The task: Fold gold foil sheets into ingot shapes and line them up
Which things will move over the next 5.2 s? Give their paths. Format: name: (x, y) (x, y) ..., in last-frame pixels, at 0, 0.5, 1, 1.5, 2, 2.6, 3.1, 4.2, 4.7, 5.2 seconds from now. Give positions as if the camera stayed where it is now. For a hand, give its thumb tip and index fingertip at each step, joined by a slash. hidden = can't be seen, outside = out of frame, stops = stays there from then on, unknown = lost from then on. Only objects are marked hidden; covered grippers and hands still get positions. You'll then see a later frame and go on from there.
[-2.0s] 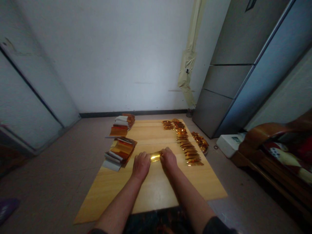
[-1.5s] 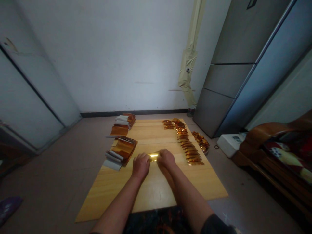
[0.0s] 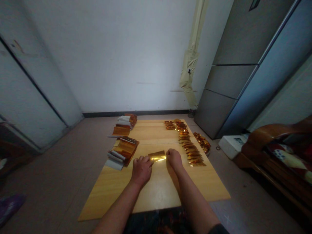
left hand: (150, 165)/(154, 163) (149, 159)/(149, 162) (148, 159)/(147, 161) (147, 160)/(147, 152) (149, 161)/(150, 160) (147, 166)/(154, 164) (149, 169)/(154, 166) (153, 166)/(153, 167) stops
right hand: (169, 155)/(166, 155) (157, 155)/(155, 155) (157, 158)/(157, 154) (165, 159)/(163, 152) (164, 160)/(161, 157) (166, 163)/(162, 162) (167, 169)/(164, 167) (166, 161)/(165, 163) (163, 158)/(162, 153) (161, 158)/(159, 155)

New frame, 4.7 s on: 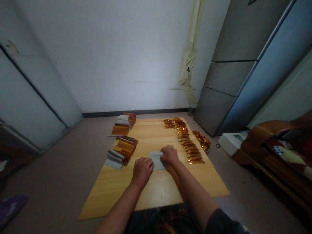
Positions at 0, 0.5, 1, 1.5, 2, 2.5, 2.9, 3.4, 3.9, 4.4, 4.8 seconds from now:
left hand: (153, 165)/(153, 166) (153, 165)/(155, 164) (153, 165)/(155, 164) (154, 163)/(158, 159) (154, 165)/(156, 165) (156, 168)/(157, 166) (157, 167)/(158, 166) (158, 171)/(159, 169) (158, 172)/(162, 165) stops
right hand: (163, 156)/(161, 152) (161, 157)/(159, 154) (157, 161)/(156, 160) (158, 162)/(157, 161) unknown

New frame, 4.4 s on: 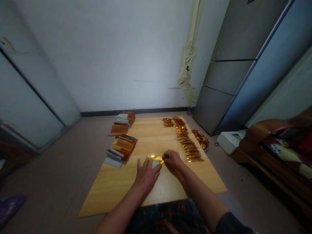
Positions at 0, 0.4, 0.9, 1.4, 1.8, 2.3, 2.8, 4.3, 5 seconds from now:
left hand: (158, 172)/(161, 165) (158, 172)/(161, 165) (157, 166)/(159, 164) (153, 163)/(154, 163) (152, 163)/(155, 163) (151, 163)/(156, 162) (154, 165)/(157, 166) (152, 170)/(156, 168) (149, 171)/(155, 170)
right hand: (166, 160)/(162, 159) (166, 159)/(162, 158) (164, 160)/(161, 161) (164, 164)/(161, 166) (162, 165)/(160, 167) (162, 163)/(159, 167) (161, 165)/(158, 166) (157, 164)/(156, 165) (155, 161)/(157, 162)

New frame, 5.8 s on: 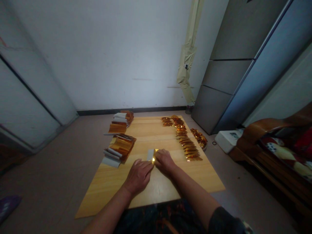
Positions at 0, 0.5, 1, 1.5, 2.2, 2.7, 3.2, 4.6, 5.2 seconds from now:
left hand: (149, 172)/(155, 167) (150, 172)/(155, 168) (152, 168)/(153, 168) (146, 158)/(146, 161) (151, 163)/(150, 163) (148, 163)/(150, 163) (149, 167)/(152, 163) stops

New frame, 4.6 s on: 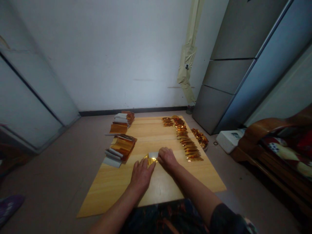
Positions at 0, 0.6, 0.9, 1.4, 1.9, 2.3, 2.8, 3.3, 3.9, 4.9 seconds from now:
left hand: (148, 169)/(154, 163) (150, 168)/(154, 162) (151, 168)/(154, 163) (152, 167)/(154, 164) (152, 168)/(154, 163) (150, 169)/(154, 162) (151, 169)/(153, 168) (151, 168)/(153, 167) (148, 162)/(150, 163) (148, 165)/(150, 164)
right hand: (158, 157)/(159, 158) (158, 158)/(159, 157) (161, 156)/(159, 156) (161, 158)/(159, 157) (161, 157)/(159, 155) (156, 160)/(152, 160) (157, 158)/(153, 157) (158, 157)/(156, 158) (156, 169)/(155, 170) (157, 164)/(153, 166)

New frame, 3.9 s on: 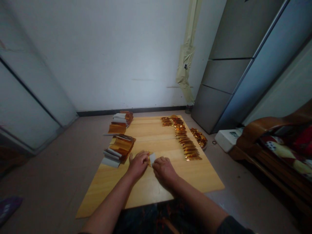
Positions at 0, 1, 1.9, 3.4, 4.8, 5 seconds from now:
right hand: (154, 169)/(153, 169) (156, 164)/(152, 166) (150, 161)/(151, 162) (157, 161)/(153, 158) (150, 168)/(149, 167) (151, 167)/(152, 169)

